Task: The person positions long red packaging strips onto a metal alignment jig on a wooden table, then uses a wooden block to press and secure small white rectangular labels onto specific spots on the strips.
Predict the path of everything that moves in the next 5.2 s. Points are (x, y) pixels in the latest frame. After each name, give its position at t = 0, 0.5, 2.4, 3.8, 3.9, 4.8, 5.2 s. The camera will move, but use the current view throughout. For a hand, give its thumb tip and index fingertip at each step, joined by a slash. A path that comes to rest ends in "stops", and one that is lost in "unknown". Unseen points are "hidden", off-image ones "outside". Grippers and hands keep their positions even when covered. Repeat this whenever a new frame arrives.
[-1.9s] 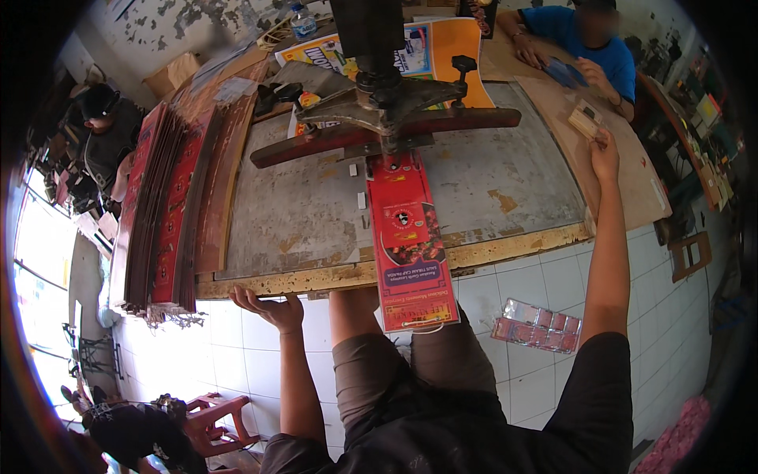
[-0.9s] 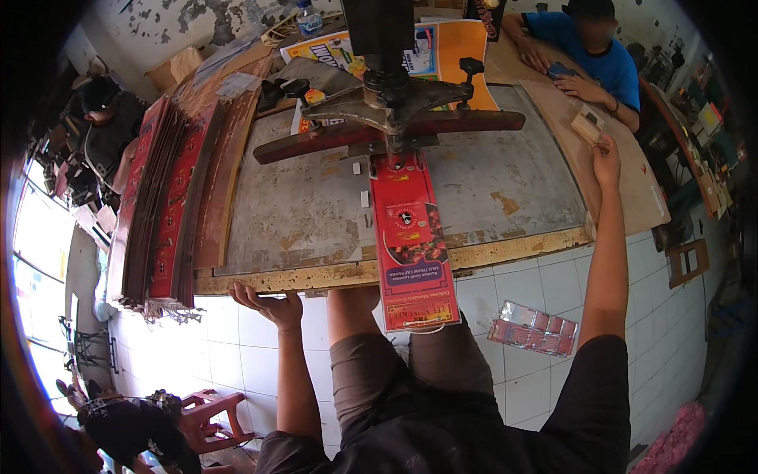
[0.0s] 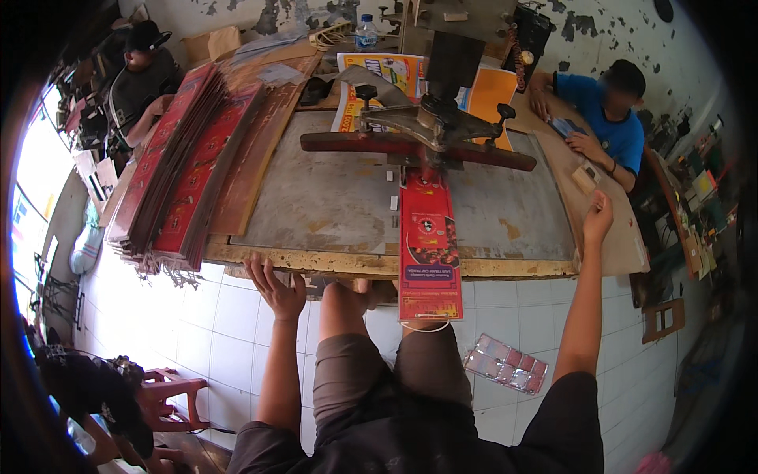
long red packaging strip with string loop: (429, 232) (429, 232) (433, 213) (423, 188) stops
left hand: (293, 270)/(266, 257) (290, 273)/(265, 256) (389, 127)/(388, 117) (399, 261)/(399, 237) (399, 260)/(398, 238) (401, 257)/(400, 235) (404, 257)/(402, 235)
right hand: (596, 206)/(596, 191) (482, 282)/(480, 267) (440, 297)/(447, 258) (428, 262)/(443, 218) stops

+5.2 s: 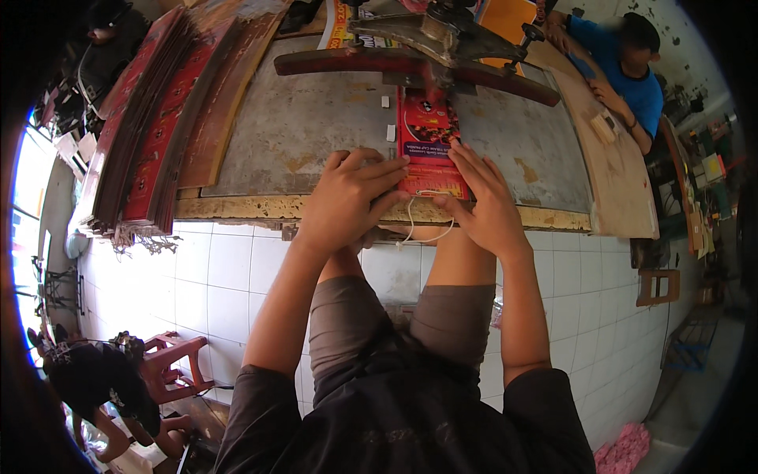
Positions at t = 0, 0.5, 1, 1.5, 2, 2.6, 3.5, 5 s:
left hand: (405, 197)/(402, 170) (403, 198)/(406, 170) (406, 198)/(404, 169) (402, 198)/(403, 171) (393, 197)/(397, 170) (389, 197)/(392, 169) (393, 198)/(398, 170) (410, 199)/(407, 172)

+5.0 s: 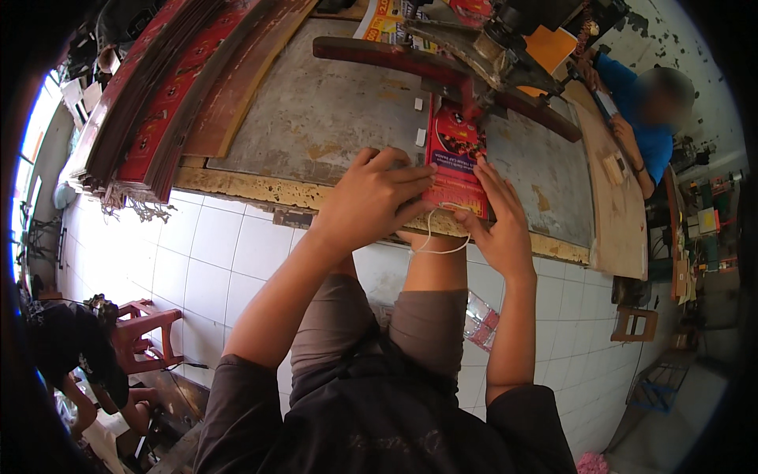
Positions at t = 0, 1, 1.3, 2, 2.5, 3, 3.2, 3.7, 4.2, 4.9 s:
long red packaging strip with string loop: (455, 135) (459, 134) (452, 137) (449, 134) (454, 130) (461, 95) (463, 94) (438, 172) (447, 171) (456, 175)
small wooden press block: (614, 168) (615, 170) (611, 165) (611, 167) (525, 220) (464, 137) (463, 131) (461, 135) (462, 131) (468, 135)
left hand: (428, 208)/(429, 180) (459, 248)/(479, 207) (450, 248)/(475, 208) (449, 241)/(474, 202) (456, 235)/(471, 202) (455, 230)/(470, 198) (455, 230)/(471, 200) (456, 238)/(475, 204) (463, 240)/(481, 205) (426, 161)/(431, 134)
right hand: (454, 215)/(480, 168) (610, 176)/(626, 168) (607, 170)/(618, 161) (609, 173)/(613, 162) (534, 265)/(538, 233) (454, 173)/(454, 147) (455, 163)/(455, 138) (456, 168)/(461, 142) (461, 165)/(471, 136) (467, 173)/(491, 135)

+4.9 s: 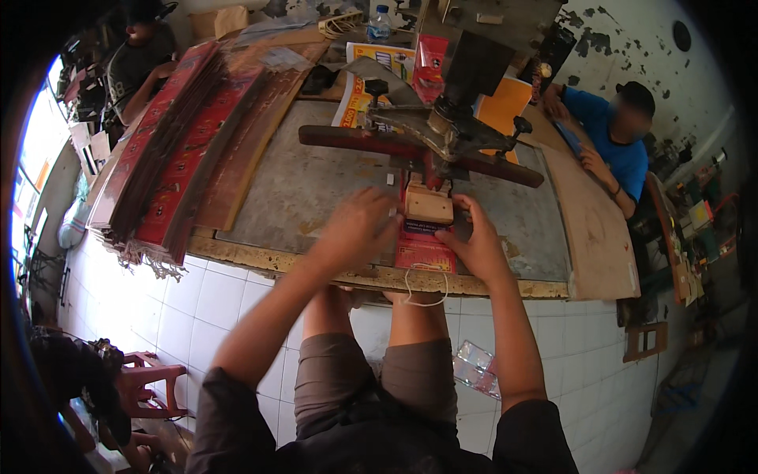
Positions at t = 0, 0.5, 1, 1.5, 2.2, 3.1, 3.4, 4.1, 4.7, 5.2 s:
left hand: (395, 229)/(398, 204) (386, 212)/(394, 188) (382, 213)/(393, 186) (381, 214)/(394, 186) (391, 236)/(388, 184) (394, 238)/(387, 187) (393, 237)/(387, 187) (391, 238)/(386, 189) (397, 238)/(391, 184) (403, 238)/(394, 182)

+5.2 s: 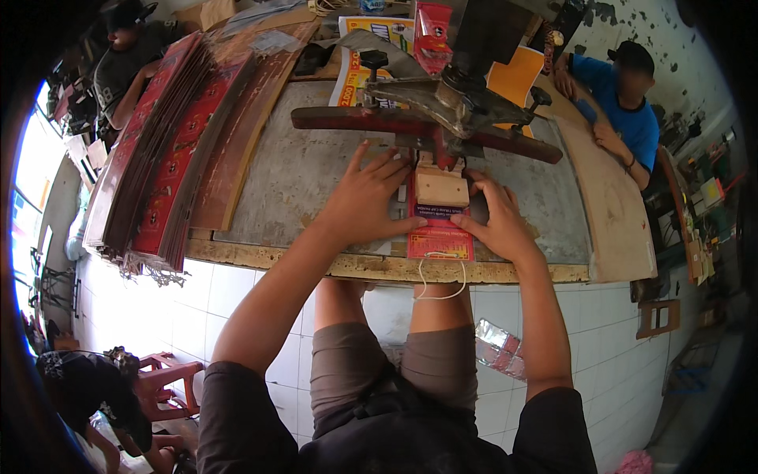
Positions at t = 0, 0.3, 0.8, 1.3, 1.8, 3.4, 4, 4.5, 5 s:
long red packaging strip with string loop: (439, 219) (439, 218) (437, 217) (438, 185) stops
small wooden press block: (442, 185) (442, 185) (441, 184) (485, 243) (611, 178) (612, 169) stops
right hand: (452, 221)/(472, 174) (452, 220)/(472, 176) (454, 217)/(470, 177) (488, 273)/(501, 235) (606, 192)/(616, 180) stops

